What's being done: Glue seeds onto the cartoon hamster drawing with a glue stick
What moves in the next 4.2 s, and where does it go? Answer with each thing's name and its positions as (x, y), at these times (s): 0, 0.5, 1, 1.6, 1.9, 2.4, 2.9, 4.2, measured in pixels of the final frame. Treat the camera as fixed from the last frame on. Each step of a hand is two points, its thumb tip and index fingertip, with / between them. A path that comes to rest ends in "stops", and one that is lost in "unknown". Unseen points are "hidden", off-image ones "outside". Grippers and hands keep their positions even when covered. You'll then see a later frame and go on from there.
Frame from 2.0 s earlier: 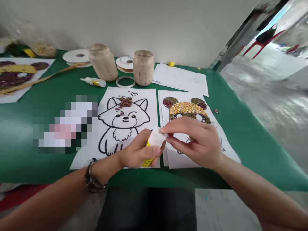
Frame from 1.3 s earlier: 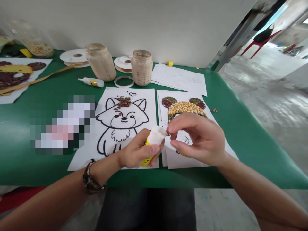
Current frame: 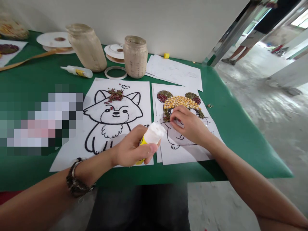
left hand: (165, 147)/(147, 160) (166, 149)/(148, 159) (166, 147)/(147, 159) (167, 147)/(147, 159) (167, 146)/(149, 159) (165, 146)/(152, 153) (169, 145)/(152, 156) (163, 151)/(149, 157)
right hand: (171, 122)/(172, 124) (172, 119)/(171, 121) (173, 119)/(171, 123) (176, 119)/(175, 122) (174, 119)/(179, 122) (185, 110)/(185, 116) (202, 103)/(207, 121) (129, 97)/(122, 96)

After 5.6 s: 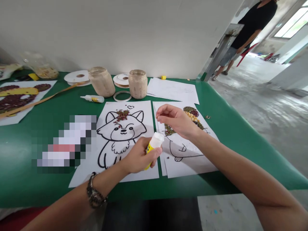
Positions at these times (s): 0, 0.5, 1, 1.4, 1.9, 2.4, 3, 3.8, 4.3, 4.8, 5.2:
small green seed: (157, 119) (164, 131) (162, 134) (157, 137) (156, 139) (157, 141) (161, 141) (173, 133) (166, 135) stops
left hand: (163, 149)/(157, 157) (165, 153)/(157, 160) (167, 157)/(155, 164) (163, 159)/(153, 166) (160, 159)/(153, 169) (161, 156)/(152, 168) (162, 155)/(153, 166) (162, 153)/(153, 166) (162, 152)/(153, 165) (164, 153)/(150, 169) (163, 153)/(151, 168)
right hand: (157, 118)/(159, 114) (169, 136)/(168, 141) (166, 146)/(161, 139) (162, 155)/(156, 143) (162, 151)/(157, 147) (164, 152)/(161, 150) (166, 148)/(164, 149) (177, 133)/(175, 135) (169, 136)/(168, 139) stops

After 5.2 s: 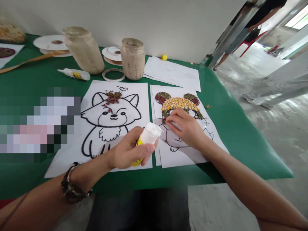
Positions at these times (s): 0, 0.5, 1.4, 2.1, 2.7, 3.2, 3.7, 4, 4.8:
yellow and white glue stick: (146, 142) (146, 142) (146, 141) (146, 142) (146, 142) (156, 145) stops
small green seed: (166, 123) (164, 124) (165, 126) (165, 141) (165, 140) (177, 129) hidden hidden hidden
left hand: (161, 146)/(145, 161) (162, 145)/(145, 160) (162, 146)/(146, 159) (162, 146)/(145, 161) (160, 145)/(146, 158) (166, 163)/(159, 154) (174, 163)/(161, 148) (174, 166)/(158, 161) (177, 171)/(164, 157)
right hand: (168, 122)/(166, 125) (167, 124)/(165, 128) (169, 126)/(167, 129) (169, 127)/(165, 130) (166, 143)/(165, 142) (173, 135)/(169, 138) (171, 126)/(168, 130) (163, 127)/(156, 130) (164, 146)/(156, 131)

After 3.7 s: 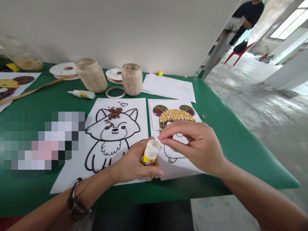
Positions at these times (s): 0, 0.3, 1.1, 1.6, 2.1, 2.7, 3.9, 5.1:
yellow and white glue stick: (151, 153) (150, 155) (151, 155) (151, 156) (151, 156) (151, 154) (151, 152) (146, 141)
small green seed: (159, 139) (146, 142) (146, 142) (146, 143) (145, 145) (145, 145) (149, 149) (158, 135)
left hand: (168, 174)/(157, 160) (168, 177)/(154, 173) (169, 181)/(159, 169) (167, 181)/(159, 164) (165, 175)/(158, 161) (166, 175)/(158, 159) (166, 174)/(155, 157) (160, 149)/(150, 145)
right hand: (162, 141)/(160, 144) (155, 141)/(150, 144) (156, 158)/(150, 145) (157, 159)/(153, 148) (157, 156)/(152, 150) (156, 154)/(153, 151) (160, 149)/(158, 149) (165, 137)/(163, 133)

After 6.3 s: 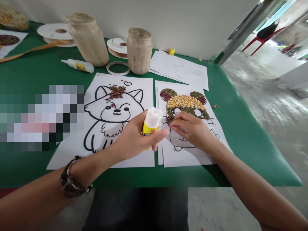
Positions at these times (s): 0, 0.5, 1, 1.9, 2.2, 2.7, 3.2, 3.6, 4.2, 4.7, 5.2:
yellow and white glue stick: (152, 123) (153, 126) (157, 141) (145, 130) (144, 132) (145, 132) (146, 133) (146, 133) (147, 135) stops
small green seed: hidden hidden hidden (128, 87) (147, 110) (147, 123) (147, 123) (152, 123) (151, 127) (152, 131) (153, 131)
left hand: (169, 133)/(160, 126) (170, 136)/(158, 131) (173, 158)/(161, 149) (161, 140)/(154, 139) (160, 148)/(151, 144) (158, 149)/(148, 148) (155, 153)/(151, 149) (156, 152)/(149, 147) (155, 154)/(151, 155) (155, 152)/(150, 152) (156, 149)/(150, 150)
right hand: (174, 125)/(171, 129) (180, 120)/(180, 122) (151, 105)/(168, 114) (127, 87)/(125, 90) (150, 111)/(144, 113) (157, 123)/(141, 118) (162, 130)/(144, 125) (166, 131)/(149, 122) (161, 134)/(148, 132) (162, 136)/(150, 137) (163, 136)/(153, 138)

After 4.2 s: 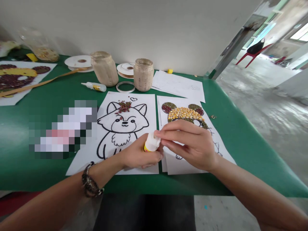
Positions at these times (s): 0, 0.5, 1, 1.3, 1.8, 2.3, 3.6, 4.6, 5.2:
yellow and white glue stick: (152, 142) (153, 144) (153, 143) (154, 144) (154, 144) (155, 145) (159, 152) (161, 159) (161, 158)
small green seed: (155, 135) (157, 138) (157, 138) (159, 139) (159, 139) (160, 140) (162, 146) (173, 134) (172, 133)
left hand: (159, 159)/(156, 160) (159, 157)/(155, 157) (159, 154)/(155, 155) (160, 156)/(156, 157) (160, 155)/(158, 157) (162, 155)/(155, 154) (163, 164)/(156, 161) (164, 175)/(155, 167) (163, 174)/(154, 168)
right hand: (163, 141)/(153, 139) (164, 142)/(155, 143) (165, 142)/(158, 144) (165, 143)/(160, 142) (165, 142)/(162, 142) (168, 143)/(162, 144) (170, 150)/(168, 152) (177, 135)/(176, 136) (174, 134)/(174, 136)

